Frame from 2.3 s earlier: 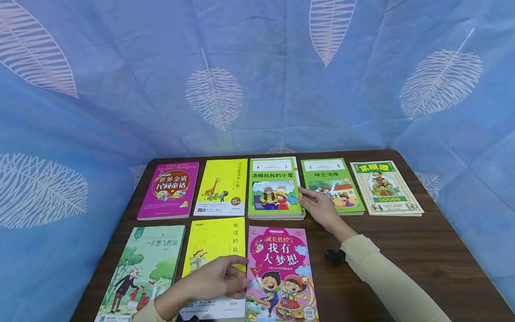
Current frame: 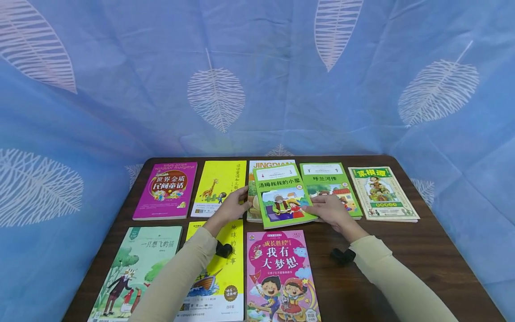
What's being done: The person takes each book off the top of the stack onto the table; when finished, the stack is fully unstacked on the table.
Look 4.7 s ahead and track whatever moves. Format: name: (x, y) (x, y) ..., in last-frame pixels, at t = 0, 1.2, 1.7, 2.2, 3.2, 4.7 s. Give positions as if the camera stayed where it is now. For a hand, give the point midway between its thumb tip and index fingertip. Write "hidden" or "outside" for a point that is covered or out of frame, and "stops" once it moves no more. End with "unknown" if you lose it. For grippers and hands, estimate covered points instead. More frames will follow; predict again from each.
green Uncle Tom's Cabin book: (284, 194) (353, 258) (353, 267) (353, 278) stops
white and orange JINGDIAN book: (269, 182) (269, 182) (269, 182) (269, 182) (273, 189) (288, 191)
right hand: (312, 203) (390, 272) unknown

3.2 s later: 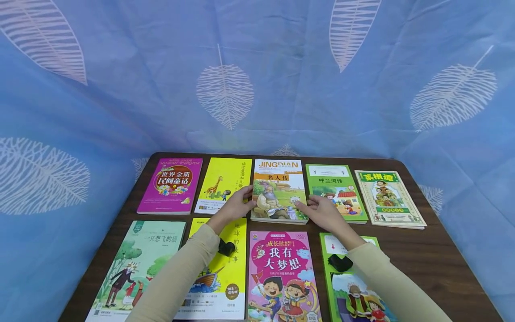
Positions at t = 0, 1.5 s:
white and orange JINGDIAN book: (279, 190) (294, 192)
right hand: (309, 200) (323, 194)

